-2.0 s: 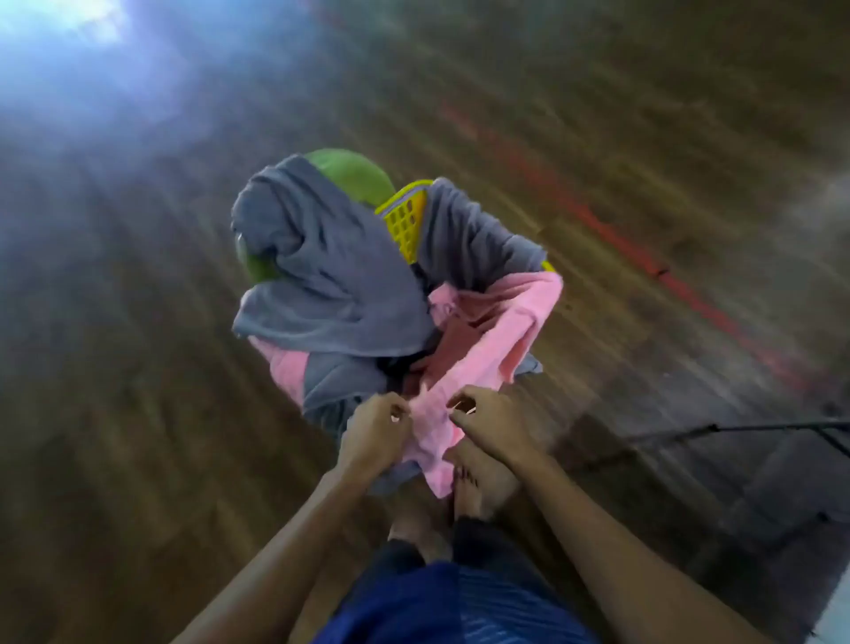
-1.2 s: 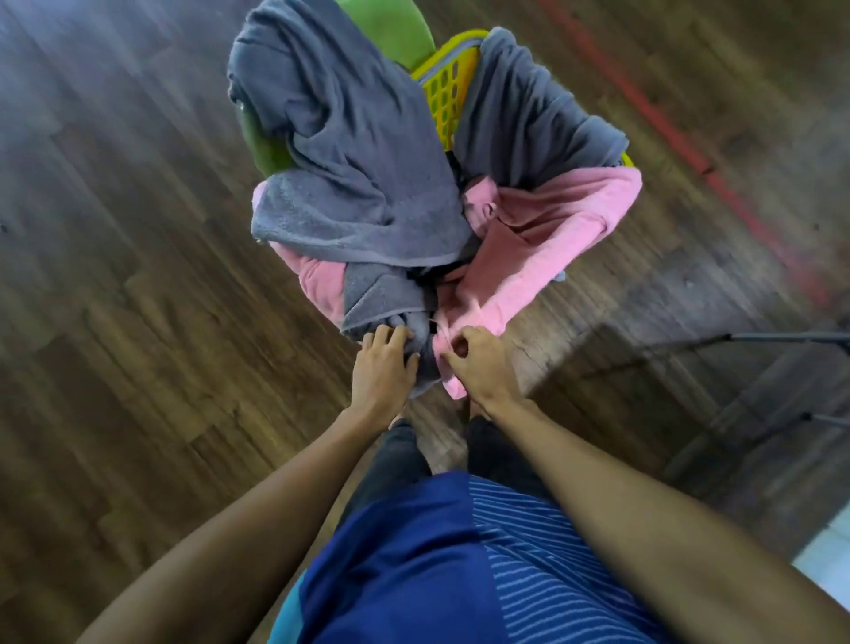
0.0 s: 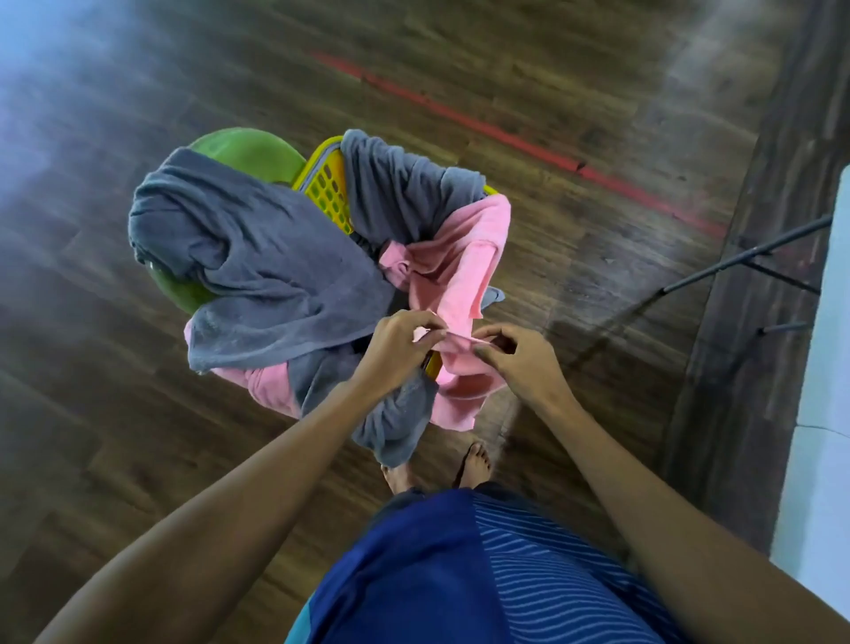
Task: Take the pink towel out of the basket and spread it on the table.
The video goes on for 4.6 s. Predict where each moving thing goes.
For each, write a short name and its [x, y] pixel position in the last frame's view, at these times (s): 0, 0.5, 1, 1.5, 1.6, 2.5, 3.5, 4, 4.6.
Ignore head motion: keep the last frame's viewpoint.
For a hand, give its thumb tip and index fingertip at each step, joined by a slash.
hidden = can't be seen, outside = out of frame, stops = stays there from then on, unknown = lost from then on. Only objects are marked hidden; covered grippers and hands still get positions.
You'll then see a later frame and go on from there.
pink towel: [458, 279] [472, 312] [474, 296] [461, 284] [465, 278] [499, 267] [496, 269] [506, 259] [526, 281]
left hand: [441, 332]/[443, 330] [482, 300]/[476, 296] [416, 268]/[433, 253] [527, 220]/[521, 233] [534, 220]/[523, 232] [477, 160]/[472, 172] [604, 141]/[585, 116] [587, 144]/[592, 140] [613, 121]/[606, 147]
right hand: [476, 347]/[472, 338] [489, 294]/[497, 309] [533, 277]/[532, 291] [501, 249]/[509, 238] [509, 236]/[513, 249] [615, 234]/[615, 241] [609, 106]/[603, 93] [690, 69]/[675, 83] [619, 132]/[620, 154]

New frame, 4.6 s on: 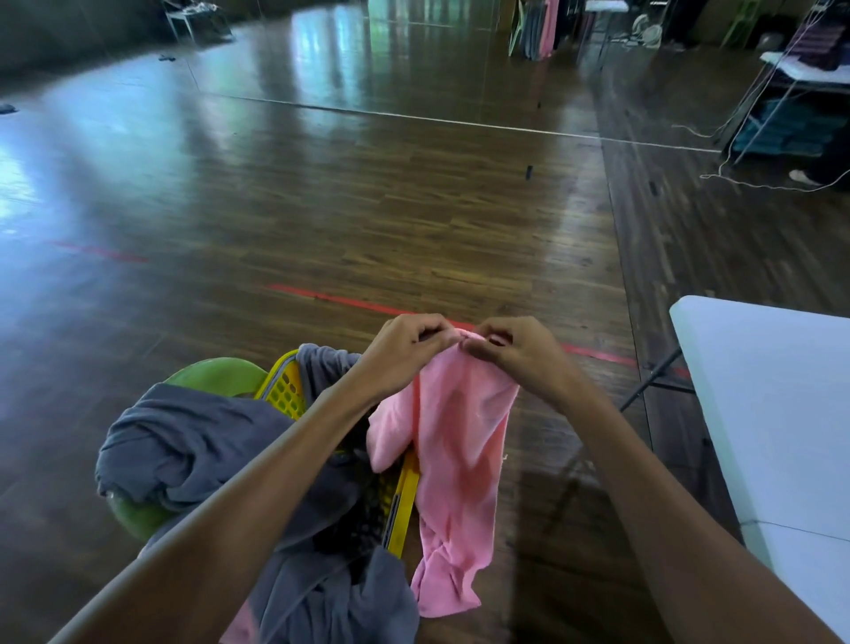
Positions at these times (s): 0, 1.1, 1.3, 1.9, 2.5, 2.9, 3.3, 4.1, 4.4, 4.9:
pink towel: [458, 438] [460, 425] [465, 424] [464, 425] [458, 436] [469, 427] [472, 444] [656, 238] [695, 172] [746, 127]
left hand: [455, 333]/[458, 346] [432, 355]/[432, 368] [411, 366]/[408, 380] [446, 348]/[438, 365] [467, 335]/[456, 353] [431, 339]/[422, 358] [483, 332]/[477, 347] [656, 108]/[660, 119] [697, 39]/[708, 47] outside
right hand: [458, 339]/[465, 349] [493, 328]/[500, 333] [519, 322]/[525, 327] [493, 327]/[500, 339] [465, 351]/[457, 347] [500, 334]/[502, 338] [474, 347]/[481, 352] [734, 141]/[728, 135] [793, 67]/[781, 66] outside

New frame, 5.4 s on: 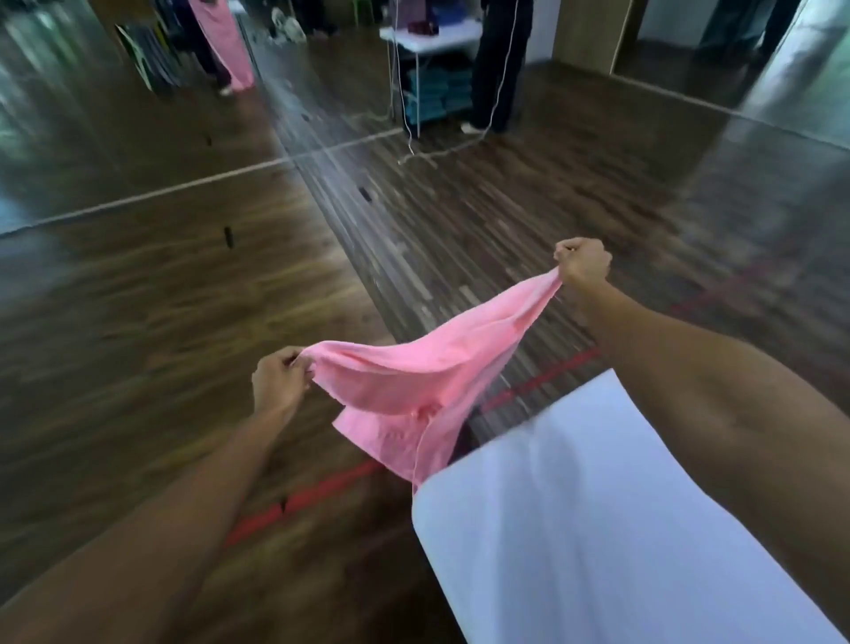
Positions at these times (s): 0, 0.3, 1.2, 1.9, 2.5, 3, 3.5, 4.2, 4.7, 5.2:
pink towel: [422, 378] [481, 403] [516, 457] [487, 473] [500, 462] [543, 473] [604, 547] outside outside outside
left hand: [306, 362]/[317, 359] [416, 492]/[424, 494] [559, 590]/[557, 579] [563, 573]/[552, 536] [574, 589]/[561, 532] outside outside unknown
right hand: [566, 261]/[552, 256] [664, 361]/[657, 352] [805, 498]/[792, 483] [636, 428]/[640, 404] [647, 455]/[646, 420] outside/[828, 601] outside outside unknown

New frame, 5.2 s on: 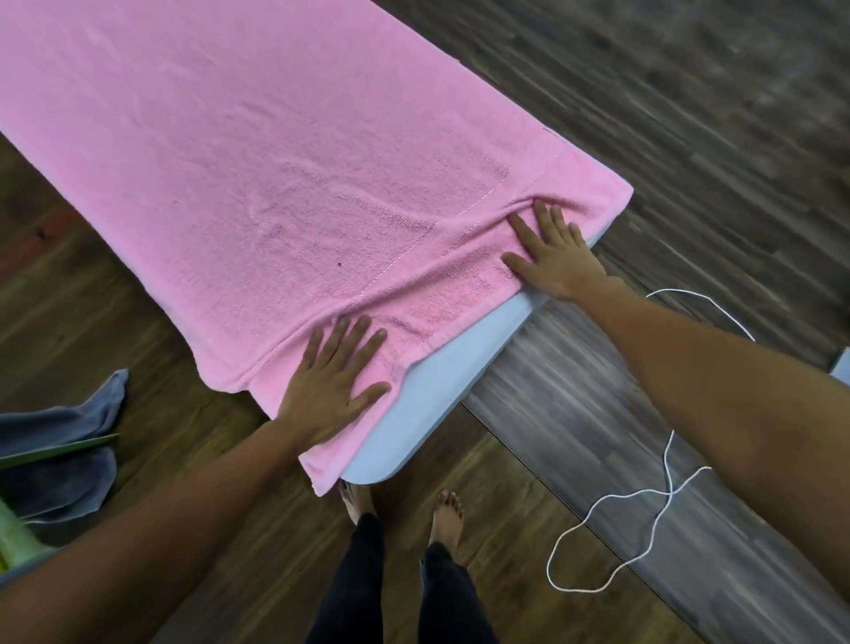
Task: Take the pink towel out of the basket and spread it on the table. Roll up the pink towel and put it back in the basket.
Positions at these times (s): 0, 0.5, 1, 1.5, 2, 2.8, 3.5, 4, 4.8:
pink towel: [286, 186] [306, 172] [306, 172] [306, 172] [306, 172] [306, 172] [244, 176] [241, 166] [230, 147]
left hand: [384, 386]/[378, 331] [447, 297]/[446, 272] [753, 149]/[740, 145] outside outside outside outside outside outside
right hand: [507, 256]/[515, 214] [555, 252]/[557, 237] [849, 173]/[829, 169] outside outside outside outside/[20, 15] outside/[22, 16] outside/[17, 1]

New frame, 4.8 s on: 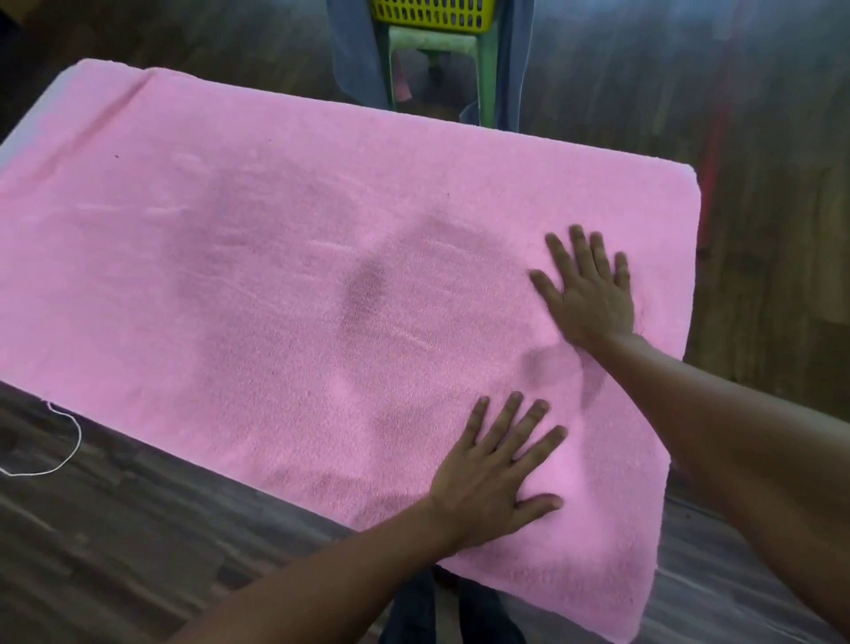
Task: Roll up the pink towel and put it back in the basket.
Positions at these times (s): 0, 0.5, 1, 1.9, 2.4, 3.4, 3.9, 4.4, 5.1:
pink towel: [372, 299] [367, 295] [317, 276] [317, 276] [317, 276] [270, 283] [273, 277] [249, 282] [159, 251]
left hand: [555, 493]/[551, 422] [574, 510]/[570, 441] [243, 492]/[246, 467] [164, 480]/[173, 470] outside outside outside outside outside
right hand: [539, 273]/[556, 234] [556, 288]/[578, 247] [388, 541]/[394, 512] [315, 544]/[329, 524] [72, 387]/[82, 368] [42, 434]/[50, 428] [134, 436]/[143, 409] [121, 471]/[119, 460] outside

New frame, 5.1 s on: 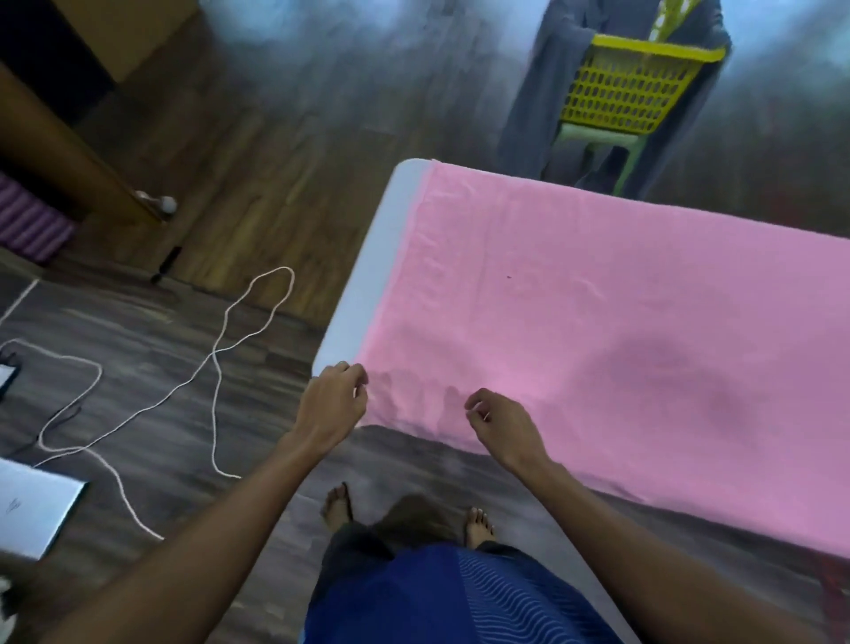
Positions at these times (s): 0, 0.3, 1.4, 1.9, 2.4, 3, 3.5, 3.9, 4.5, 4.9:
pink towel: [631, 339] [631, 339] [631, 339] [628, 318] [634, 320] [624, 319] [606, 321] [604, 321] [595, 322] [595, 320]
left hand: [359, 389]/[362, 386] [244, 343]/[249, 344] [366, 178]/[374, 188] [415, 180]/[424, 190] [412, 183]/[426, 192] [407, 186]/[424, 189] [429, 181]/[433, 188] [427, 179]/[434, 186] [439, 170]/[439, 175] [422, 174]/[435, 181]
right hand: [471, 410]/[467, 410] [327, 355]/[322, 355] [374, 268]/[373, 267] [348, 332]/[373, 331] [354, 352]/[369, 346] [353, 340]/[373, 336] [371, 333]/[378, 333] [359, 349]/[379, 341] [382, 338]/[387, 337] [357, 347]/[376, 347]

